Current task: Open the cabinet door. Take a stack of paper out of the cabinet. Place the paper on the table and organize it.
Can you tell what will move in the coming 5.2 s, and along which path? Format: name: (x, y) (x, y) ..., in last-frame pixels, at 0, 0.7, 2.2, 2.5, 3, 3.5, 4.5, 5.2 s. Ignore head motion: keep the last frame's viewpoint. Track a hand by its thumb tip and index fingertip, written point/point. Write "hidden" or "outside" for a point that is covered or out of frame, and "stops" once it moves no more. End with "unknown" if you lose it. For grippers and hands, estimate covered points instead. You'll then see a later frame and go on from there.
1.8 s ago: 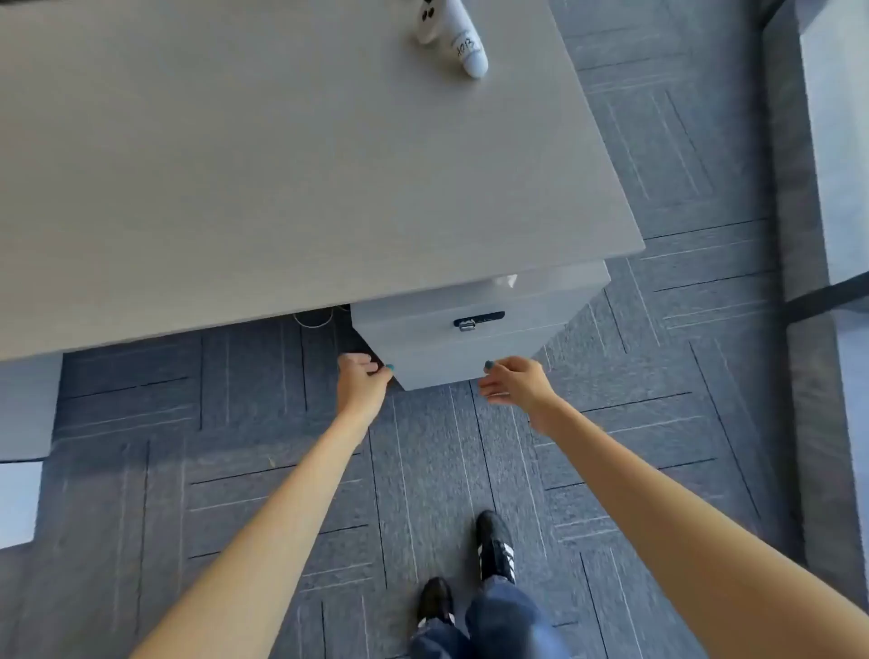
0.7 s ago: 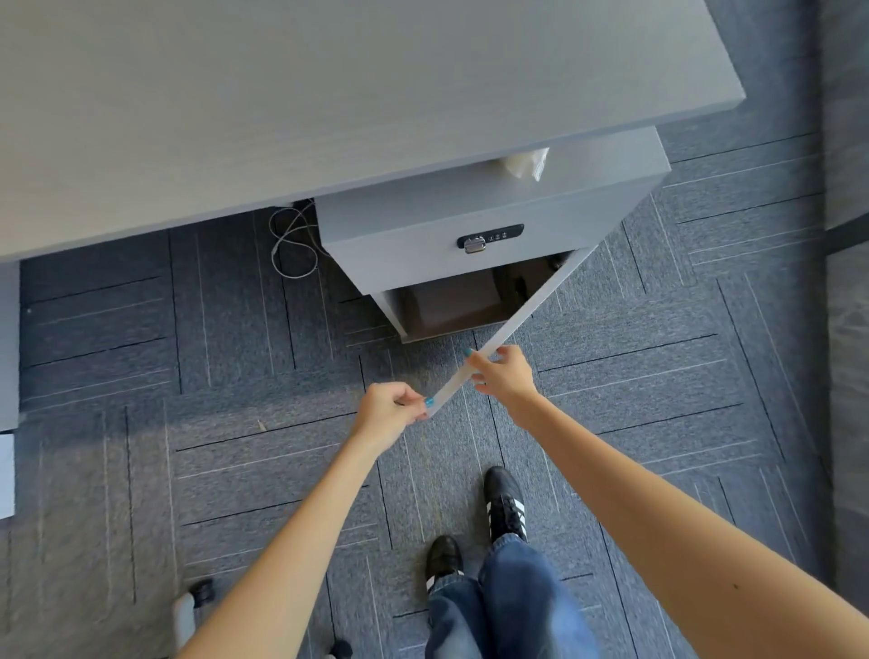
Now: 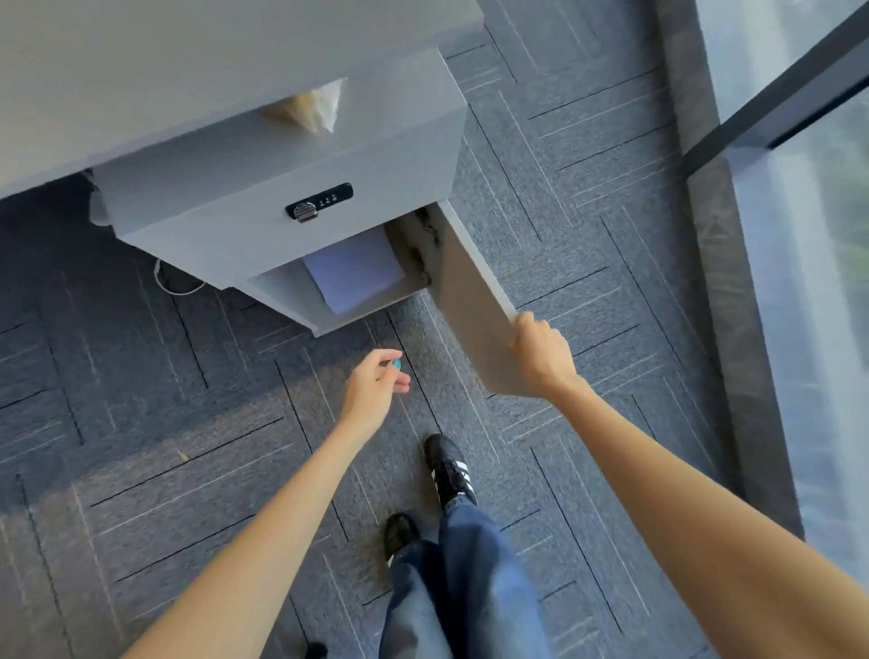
stack of white paper: (353, 269) (353, 269) (344, 252) (345, 254) (348, 257) (349, 264) (341, 452) hidden
left hand: (392, 364)/(401, 356) (385, 312)/(396, 314) (343, 279)/(324, 284) (345, 279)/(331, 277) (341, 290)/(331, 285) (343, 295)/(342, 300) (318, 516)/(314, 493) unknown
right hand: (526, 340)/(528, 334) (437, 315)/(414, 283) (390, 274)/(402, 257) (385, 274)/(401, 260) (390, 273)/(385, 255) (403, 284)/(406, 259) (485, 502)/(518, 489) unknown

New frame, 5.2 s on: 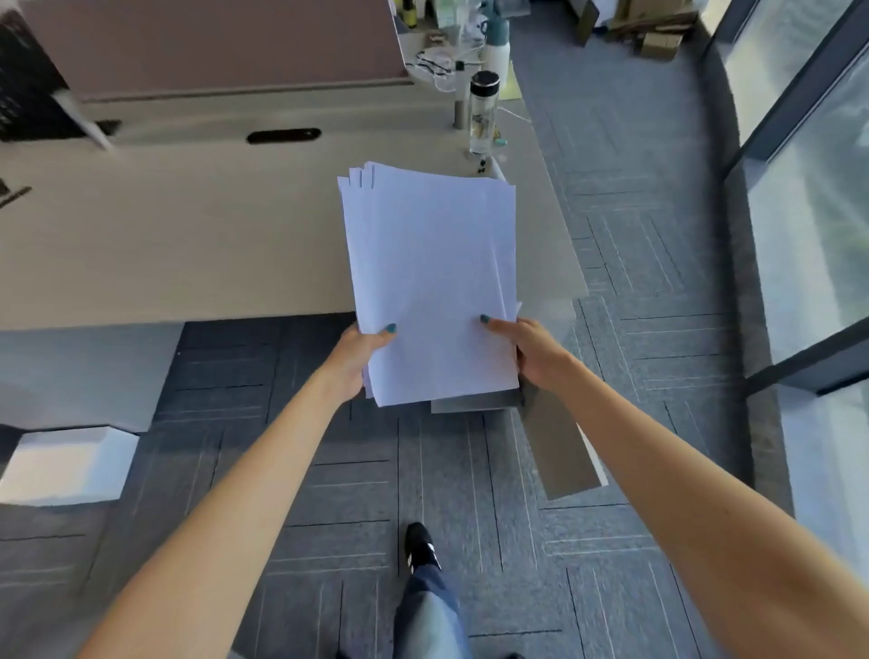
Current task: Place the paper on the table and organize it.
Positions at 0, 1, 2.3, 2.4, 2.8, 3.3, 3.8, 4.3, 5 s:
stack of white paper: (434, 285) (376, 113) (357, 110) (356, 106) (357, 113) (357, 120) (351, 157) (360, 182) (359, 181)
left hand: (400, 329)/(398, 318) (347, 127)/(351, 118) (320, 75)/(320, 75) (311, 53)/(314, 65) (299, 61)/(313, 78) (332, 107)/(340, 101) (320, 122)/(324, 124) (324, 149)/(315, 148) (318, 157)/(328, 148)
right hand: (481, 324)/(478, 323) (410, 144)/(411, 154) (388, 122)/(385, 108) (386, 122)/(385, 108) (382, 124)/(382, 115) (384, 120)/(382, 109) (369, 138)/(372, 136) (385, 158)/(390, 157) (385, 167)/(398, 157)

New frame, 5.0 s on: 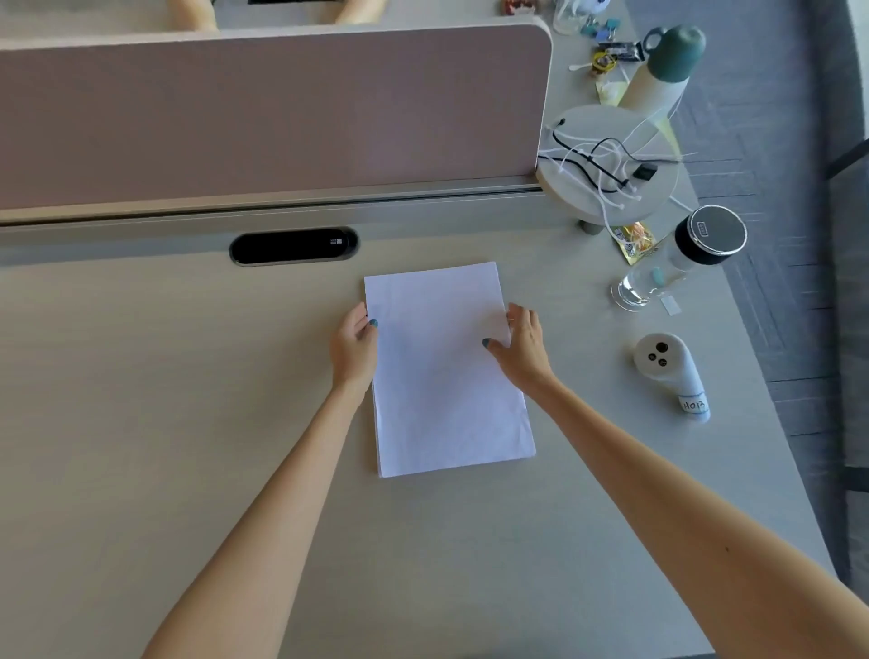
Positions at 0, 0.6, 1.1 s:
left hand: (373, 333)/(388, 310) (426, 347)/(421, 315) (426, 350)/(420, 320)
right hand: (488, 344)/(504, 314) (456, 355)/(460, 319) (457, 355)/(460, 319)

